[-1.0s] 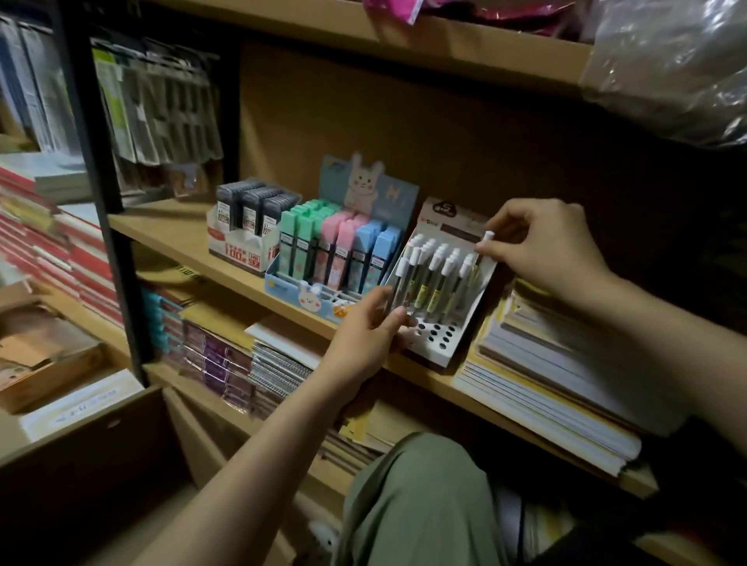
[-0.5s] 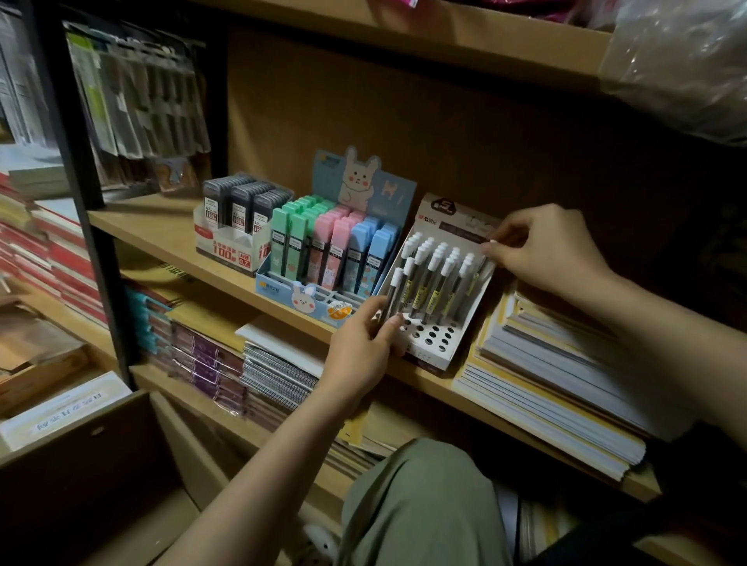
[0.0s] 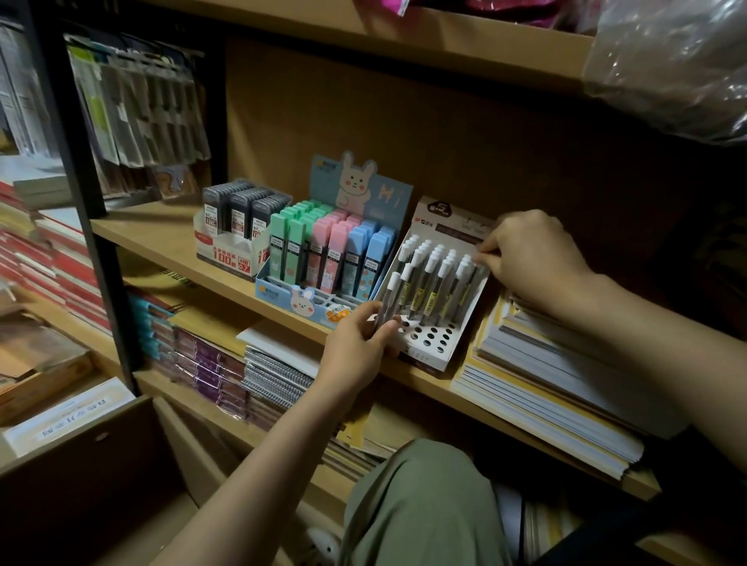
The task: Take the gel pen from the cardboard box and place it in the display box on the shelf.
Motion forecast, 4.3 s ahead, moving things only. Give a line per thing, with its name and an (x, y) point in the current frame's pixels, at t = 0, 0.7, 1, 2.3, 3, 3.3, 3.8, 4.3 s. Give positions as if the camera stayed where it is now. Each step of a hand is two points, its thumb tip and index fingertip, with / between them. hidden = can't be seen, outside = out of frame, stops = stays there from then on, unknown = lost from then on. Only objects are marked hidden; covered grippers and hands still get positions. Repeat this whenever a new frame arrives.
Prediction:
white-capped gel pen: (393, 303) (434, 278) (453, 283) hidden (449, 296) (449, 296) (449, 296) hidden
white-capped gel pen: (386, 306) (417, 291) (413, 294) (421, 298) (470, 285) (468, 287) (463, 301) hidden
left hand: (394, 318)/(396, 309) (430, 304)/(452, 305) (420, 307)/(439, 309) (419, 320)/(424, 307) (414, 353)/(420, 330) (413, 351)/(423, 329) (410, 351)/(423, 333) (448, 282)/(449, 233)
right hand: (474, 251)/(478, 245) (440, 254)/(438, 227) (461, 246)/(464, 233) (441, 258)/(441, 234) (481, 255)/(475, 246) (477, 251)/(475, 241) (470, 266)/(469, 259) (441, 279)/(444, 239)

